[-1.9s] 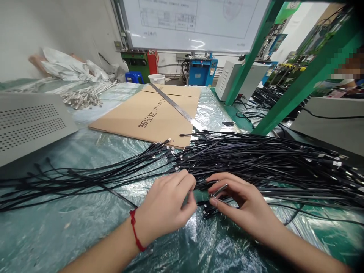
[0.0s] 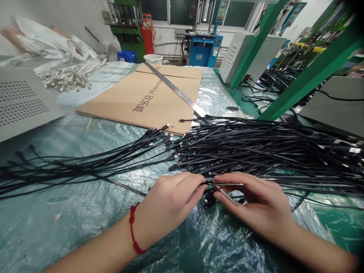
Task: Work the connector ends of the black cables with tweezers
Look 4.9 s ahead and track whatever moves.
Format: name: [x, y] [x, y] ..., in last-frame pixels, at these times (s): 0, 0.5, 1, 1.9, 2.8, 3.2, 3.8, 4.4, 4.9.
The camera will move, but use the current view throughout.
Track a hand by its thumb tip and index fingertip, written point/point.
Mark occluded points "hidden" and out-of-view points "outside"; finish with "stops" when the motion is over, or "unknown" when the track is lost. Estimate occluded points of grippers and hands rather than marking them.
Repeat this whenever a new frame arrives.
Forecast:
metal clipper-style tweezers: [226, 190] [225, 192] [226, 195] [226, 175] [237, 205] [231, 202] [230, 201] [227, 170] [231, 180]
left hand: [204, 187]/[207, 183] [204, 189]/[208, 186] [204, 192]/[210, 188] [209, 194]/[214, 188] [203, 191]/[210, 187] [204, 191]/[211, 187] [205, 192]/[212, 188] [207, 193]/[215, 187] [203, 193]/[209, 193]
right hand: [217, 191]/[216, 180] [215, 194]/[214, 183] [218, 195]/[216, 188] [219, 185]/[216, 173] [224, 201]/[225, 188] [219, 201]/[220, 188] [221, 200]/[218, 189] [219, 176]/[217, 172] [221, 185]/[222, 176]

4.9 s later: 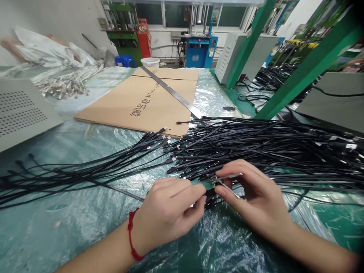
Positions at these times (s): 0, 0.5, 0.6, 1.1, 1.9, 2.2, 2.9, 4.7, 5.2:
metal clipper-style tweezers: [227, 182] [226, 196] [226, 196] [225, 198] [229, 197] [229, 196] [234, 190] hidden outside
black cable with connectors: [119, 190] [117, 190] [117, 190] [117, 191] [118, 191] [119, 190] [119, 190] hidden [264, 120]
left hand: [200, 196]/[205, 196] [201, 195]/[206, 194] [201, 195]/[206, 194] [201, 195]/[206, 197] [203, 196]/[208, 195] [203, 196]/[208, 195] [203, 196]/[208, 194] [168, 166]/[165, 159] [186, 170]/[187, 164]
right hand: [217, 188]/[217, 178] [215, 201]/[215, 190] [215, 201]/[215, 190] [215, 201]/[214, 191] [217, 203]/[219, 191] [217, 204]/[218, 190] [218, 196]/[220, 184] unknown

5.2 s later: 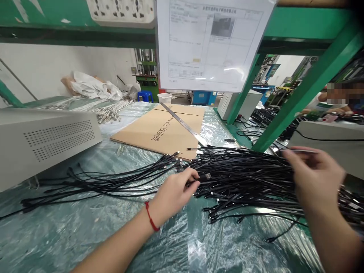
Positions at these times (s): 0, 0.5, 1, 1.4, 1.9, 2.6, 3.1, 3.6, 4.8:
metal clipper-style tweezers: [301, 152] [239, 204] [229, 210] [228, 209] [226, 211] [227, 191] [231, 207] [226, 207] [226, 192]
black cable with connectors: [122, 196] [141, 192] [148, 192] [148, 194] [146, 196] [149, 196] [147, 195] [147, 196] [141, 196]
left hand: [198, 183]/[198, 179] [212, 201]/[214, 198] [209, 201]/[211, 205] [210, 204]/[212, 210] [209, 207]/[208, 216] [212, 205]/[219, 198] [209, 200]/[213, 201] [209, 201]/[212, 203] [210, 202]/[214, 198]
right hand: [272, 154]/[275, 152] [229, 205]/[229, 196] [220, 213]/[220, 201] [219, 213]/[218, 201] [218, 211]/[215, 202] [220, 195]/[220, 190] [221, 208]/[220, 197] [218, 210]/[217, 199] [218, 197]/[218, 190]

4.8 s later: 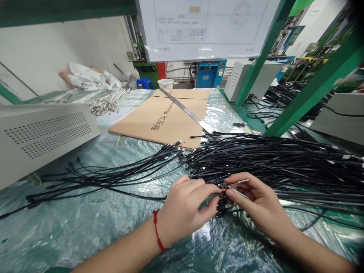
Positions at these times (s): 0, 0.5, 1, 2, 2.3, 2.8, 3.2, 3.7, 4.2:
metal clipper-style tweezers: [236, 187] [360, 135] outside [237, 204] [236, 204] [235, 204] [236, 188] [244, 203] [238, 211]
black cable with connectors: [135, 194] [255, 147] [284, 145] hidden hidden hidden hidden hidden hidden
black cable with connectors: hidden hidden [123, 181] [142, 183] [141, 183] [140, 184] [141, 185] [142, 187] [142, 189]
left hand: [216, 199]/[221, 194] [182, 166]/[185, 165] [198, 175]/[202, 171] [212, 197]/[218, 198] [213, 197]/[219, 199] [213, 198]/[216, 203] [213, 197]/[219, 191] [215, 200]/[218, 195] [213, 200]/[213, 200]
right hand: [226, 192]/[226, 184] [330, 130]/[346, 128] [363, 125]/outside [228, 206]/[226, 195] [227, 206]/[224, 196] [226, 203]/[222, 198] [227, 192]/[226, 184] [231, 204]/[232, 194] [227, 210]/[225, 199]

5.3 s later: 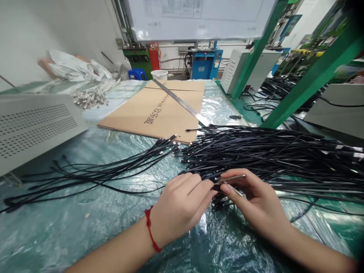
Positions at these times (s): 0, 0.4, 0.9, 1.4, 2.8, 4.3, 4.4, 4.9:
metal clipper-style tweezers: [232, 180] [234, 186] hidden hidden [233, 179] [232, 202] stops
black cable with connectors: [131, 192] [128, 195] [255, 133] hidden hidden hidden hidden hidden
left hand: [211, 193]/[212, 190] [208, 186]/[214, 186] [156, 152]/[156, 151] [158, 153]/[162, 153] [209, 191]/[216, 182] [206, 198]/[206, 207] [205, 198]/[205, 208] [206, 200]/[207, 211]
right hand: [221, 187]/[221, 179] [223, 189]/[223, 180] [355, 118]/[333, 135] unknown

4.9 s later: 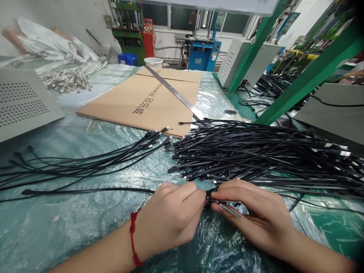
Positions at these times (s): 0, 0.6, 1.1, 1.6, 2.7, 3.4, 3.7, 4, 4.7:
metal clipper-style tweezers: [226, 205] [232, 193] [233, 185] [220, 183] [233, 207] [235, 196] [228, 185] [236, 179] outside
black cable with connectors: [117, 189] [117, 191] [119, 192] [122, 192] [120, 192] [120, 192] [114, 196] [119, 195] [287, 123]
left hand: [198, 200]/[198, 212] [205, 199]/[213, 193] [207, 201]/[217, 199] [205, 202]/[216, 198] [203, 196]/[206, 197] [206, 198]/[210, 193] [205, 195]/[209, 190] [197, 180]/[196, 182] [147, 139]/[144, 142]
right hand: [217, 205]/[212, 199] [219, 194]/[220, 184] [223, 192]/[220, 184] [218, 190]/[213, 188] [219, 204]/[217, 196] [220, 195]/[221, 187] [216, 190]/[217, 180] [222, 182]/[224, 172] outside

